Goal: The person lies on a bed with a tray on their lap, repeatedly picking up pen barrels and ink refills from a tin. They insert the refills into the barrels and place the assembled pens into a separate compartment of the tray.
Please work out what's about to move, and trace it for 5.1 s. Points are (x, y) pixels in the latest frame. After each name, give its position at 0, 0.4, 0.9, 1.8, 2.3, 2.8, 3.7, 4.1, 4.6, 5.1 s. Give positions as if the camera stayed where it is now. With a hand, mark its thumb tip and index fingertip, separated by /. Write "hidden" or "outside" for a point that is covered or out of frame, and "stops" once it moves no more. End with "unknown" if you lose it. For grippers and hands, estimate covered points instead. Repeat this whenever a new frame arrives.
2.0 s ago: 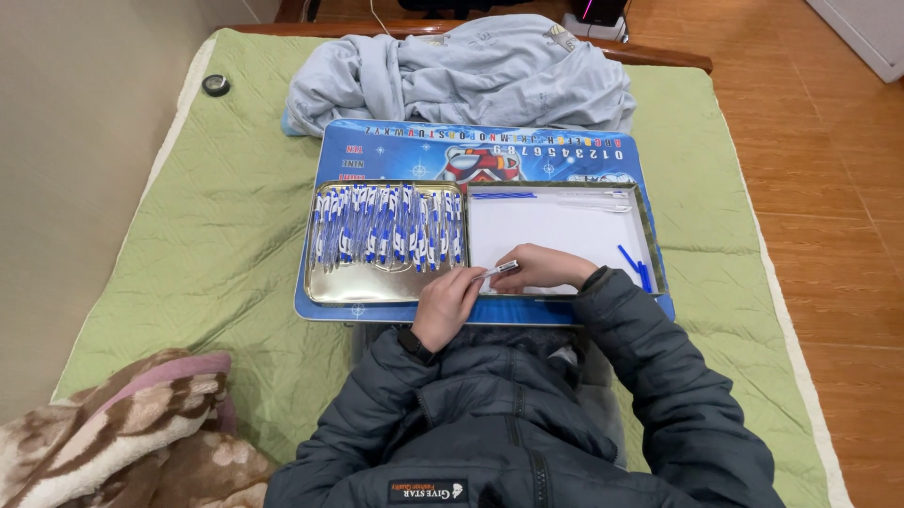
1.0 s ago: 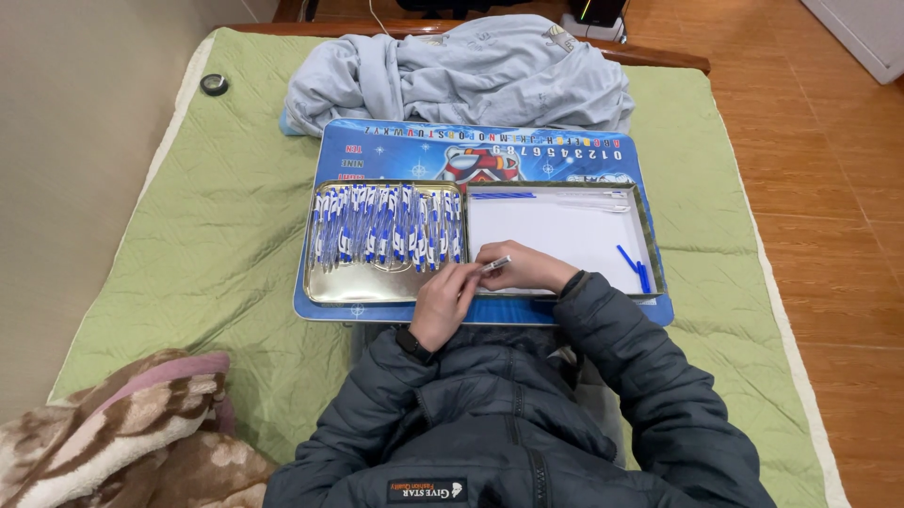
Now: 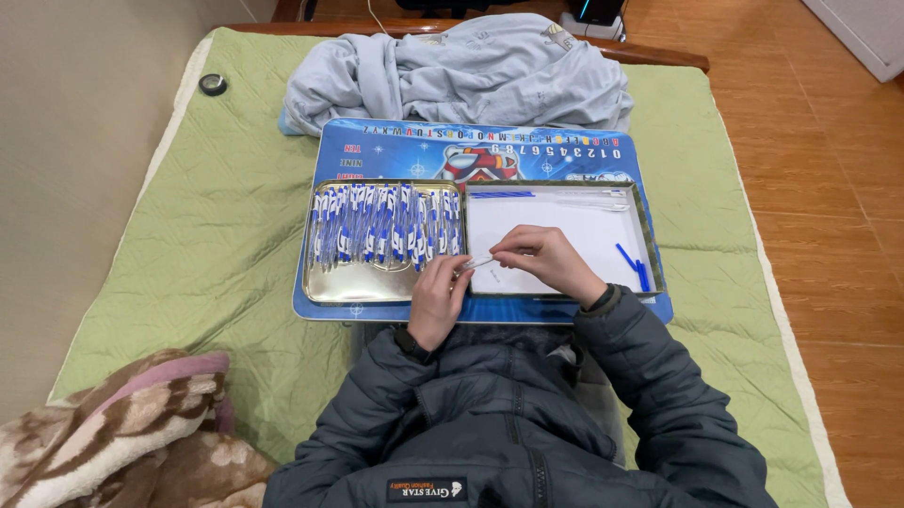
clear pen barrel with white clip: (470, 265) (455, 254) (445, 260) (451, 256) (454, 256) (454, 256) (475, 271) (473, 282) stops
thin blue ink refill: hidden hidden hidden hidden hidden (493, 199) (538, 257) (523, 248) (517, 249) (503, 260)
left hand: (470, 271)/(469, 258) (459, 266)/(452, 252) (452, 266)/(441, 256) (459, 267)/(446, 256) (460, 266)/(448, 257) (460, 267)/(450, 258) (476, 279)/(486, 257) (482, 285)/(490, 268) (484, 283)/(488, 272) (481, 280)/(483, 268)
right hand: (498, 258)/(491, 251) (539, 221)/(535, 210) (508, 276)/(506, 267) (477, 285)/(473, 288) (520, 206)/(523, 200) (524, 197)/(524, 198) (569, 231)/(560, 230) (562, 224)/(552, 219) (547, 233)/(539, 226) (533, 242)/(522, 237)

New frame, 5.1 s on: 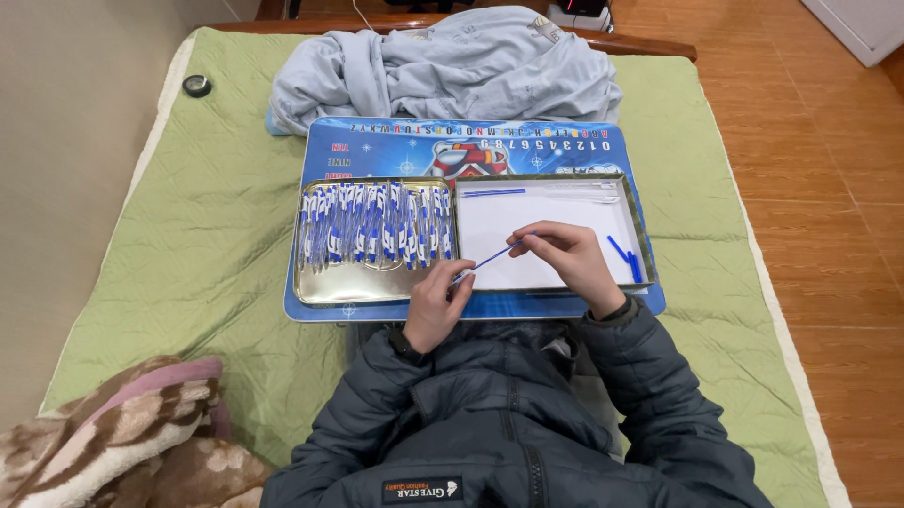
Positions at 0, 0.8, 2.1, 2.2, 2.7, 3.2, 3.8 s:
clear pen barrel with white clip: (459, 278) (451, 242) (485, 260) (485, 260) (483, 263) (475, 261) (484, 261)
short blue pen plunger: (617, 248) (617, 248) (541, 243) (533, 243) (519, 253) (506, 250) (503, 258)
left hand: (472, 277)/(474, 265) (462, 239)/(458, 228) (500, 261)/(507, 248) (503, 263)/(507, 250) (503, 263)/(504, 251) (496, 257)/(495, 250) (502, 264)/(499, 248)
right hand: (523, 237)/(512, 233) (618, 220)/(621, 221) (536, 241)/(527, 240) (527, 240)/(520, 239) (509, 253)/(504, 250) (520, 251)/(514, 243) (507, 262)/(504, 258)

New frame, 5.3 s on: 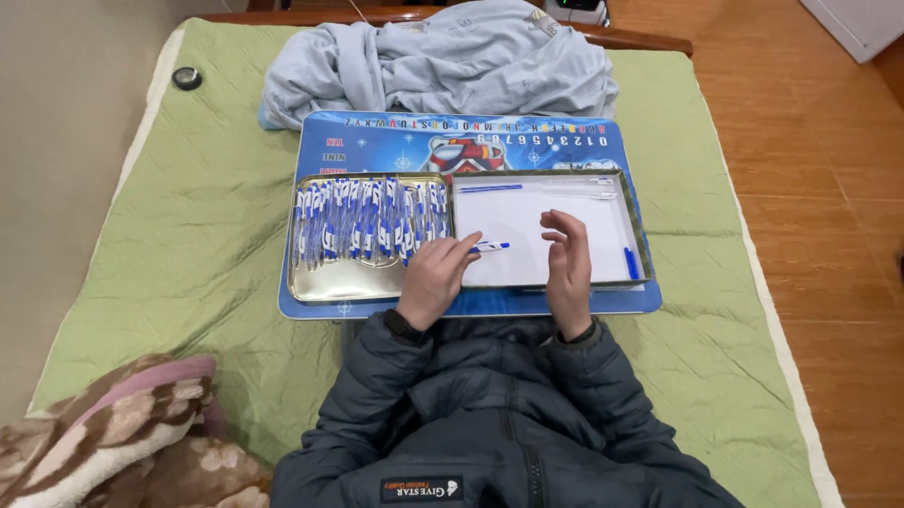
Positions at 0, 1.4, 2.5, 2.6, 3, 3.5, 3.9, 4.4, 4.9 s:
clear pen barrel with white clip: (479, 248) (486, 255) (311, 206) (313, 199) hidden hidden hidden hidden hidden
clear pen barrel with white clip: hidden hidden hidden hidden (574, 179) (574, 179) (548, 206) (512, 243) (472, 285)
left hand: (478, 255)/(482, 237) (487, 260)/(485, 242) (349, 203)/(321, 204) (352, 202)/(328, 198) (488, 288)/(483, 280) (451, 263)/(463, 299) (461, 261)/(467, 269) (460, 259)/(466, 237) (454, 252)/(473, 286)
right hand: (558, 245)/(552, 212) (568, 261)/(569, 194) (583, 239)/(558, 243) (564, 239)/(551, 239) (565, 261)/(570, 258) (567, 238)/(548, 259) (559, 198)/(565, 183) (568, 190)/(572, 185) (473, 310)/(469, 292)

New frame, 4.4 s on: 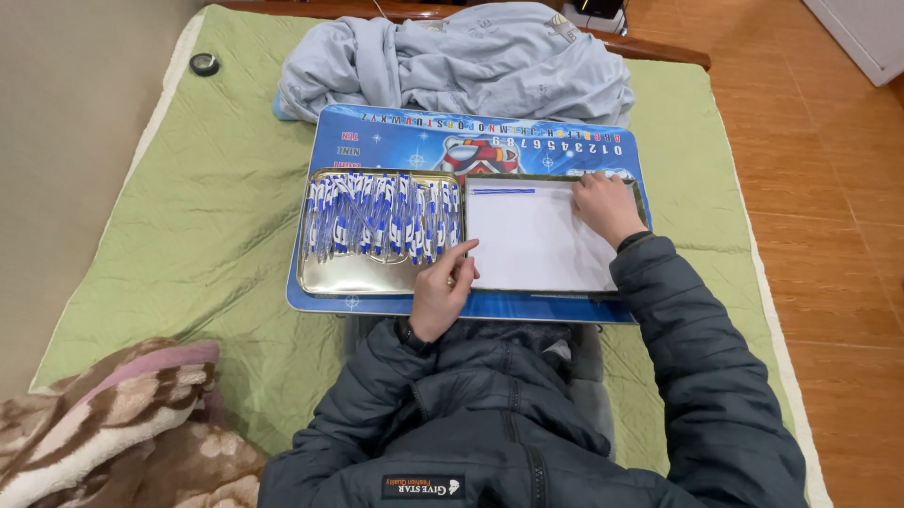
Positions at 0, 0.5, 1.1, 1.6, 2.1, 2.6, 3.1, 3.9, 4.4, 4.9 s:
clear pen barrel with white clip: (522, 249) (480, 289) (477, 292) (479, 291) (459, 265) (476, 271) (477, 272) (457, 245) stops
left hand: (468, 262)/(476, 241) (462, 254)/(480, 290) (473, 262)/(472, 289) (475, 263)/(470, 289) (465, 265)/(470, 258) (481, 276)/(480, 266) (481, 276)/(484, 267) (458, 256)/(454, 228) (455, 263)/(460, 233) (459, 262)/(466, 238)
right hand: (578, 199)/(582, 194) (479, 314)/(476, 296) (481, 287)/(473, 268) (481, 273)/(484, 266) (512, 257)/(510, 247) (503, 262)/(500, 257) (506, 262)/(500, 260) (554, 216)/(552, 209) (554, 209)/(563, 209) (542, 192)/(552, 192)

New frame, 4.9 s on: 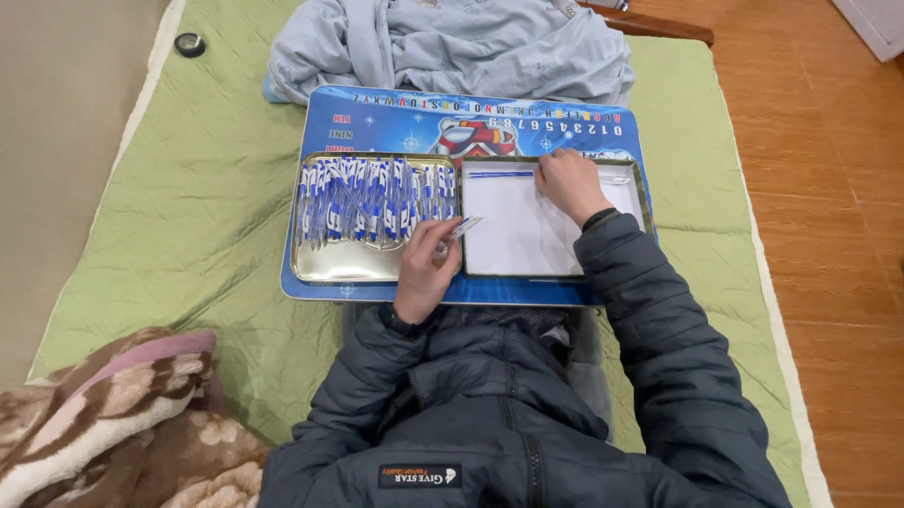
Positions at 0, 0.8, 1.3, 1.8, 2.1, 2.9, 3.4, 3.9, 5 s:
clear pen barrel with white clip: (458, 231) (455, 230) (461, 233) (471, 248) (470, 245) (391, 218) (467, 239) (467, 242) (474, 221)
thin blue ink refill: (501, 176) (553, 166) (548, 201) (525, 218) (558, 206) hidden hidden hidden hidden
short blue pen plunger: (636, 258) (636, 258) (636, 258) (636, 258) (636, 258) (636, 258) (609, 242) (582, 226) (512, 212)
left hand: (455, 244)/(461, 219) (452, 245)/(459, 220) (456, 248)/(464, 224) (467, 253)/(482, 239) (463, 253)/(476, 237) (406, 219)/(354, 189) (466, 248)/(470, 221) (470, 252)/(481, 233) (477, 231)/(492, 210)
right hand: (539, 172)/(550, 171) (550, 186)/(550, 167) (541, 214)/(534, 204) (543, 208)/(537, 203) (584, 197)/(576, 188) (622, 209)/(633, 224) (630, 238)/(635, 241) (581, 213)/(578, 201) (531, 208)/(532, 202)

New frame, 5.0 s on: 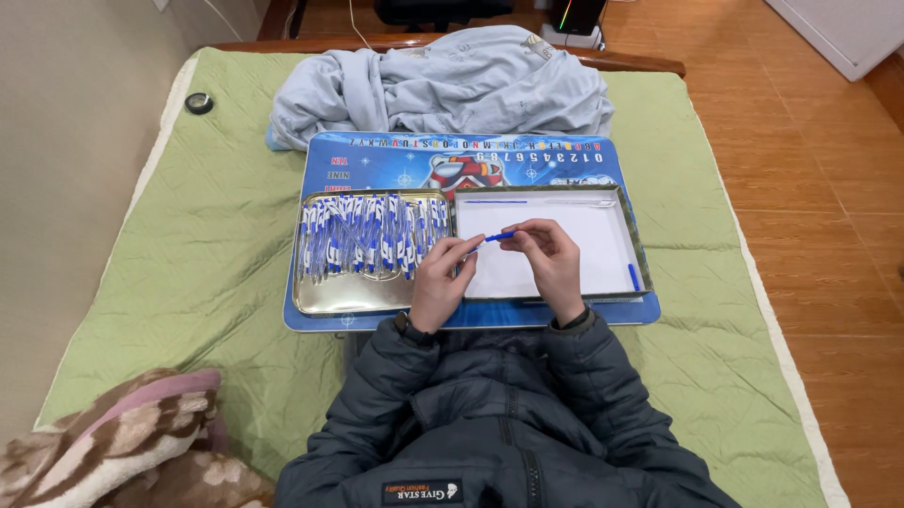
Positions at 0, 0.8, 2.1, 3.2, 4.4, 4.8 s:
clear pen barrel with white clip: (468, 248) (462, 262) (471, 266) (470, 263) (470, 261) (435, 232)
short blue pen plunger: (500, 237) (487, 250) (491, 261) hidden hidden hidden
left hand: (471, 258)/(483, 237) (481, 261)/(482, 252) (492, 281)/(486, 251) (477, 270)/(475, 249) (479, 267)/(471, 257) (431, 245)/(435, 232)
right hand: (520, 233)/(520, 228) (504, 248)/(499, 239) (494, 264)/(490, 255) (611, 255)/(617, 195) (493, 206)/(501, 200) (509, 206)/(512, 206)

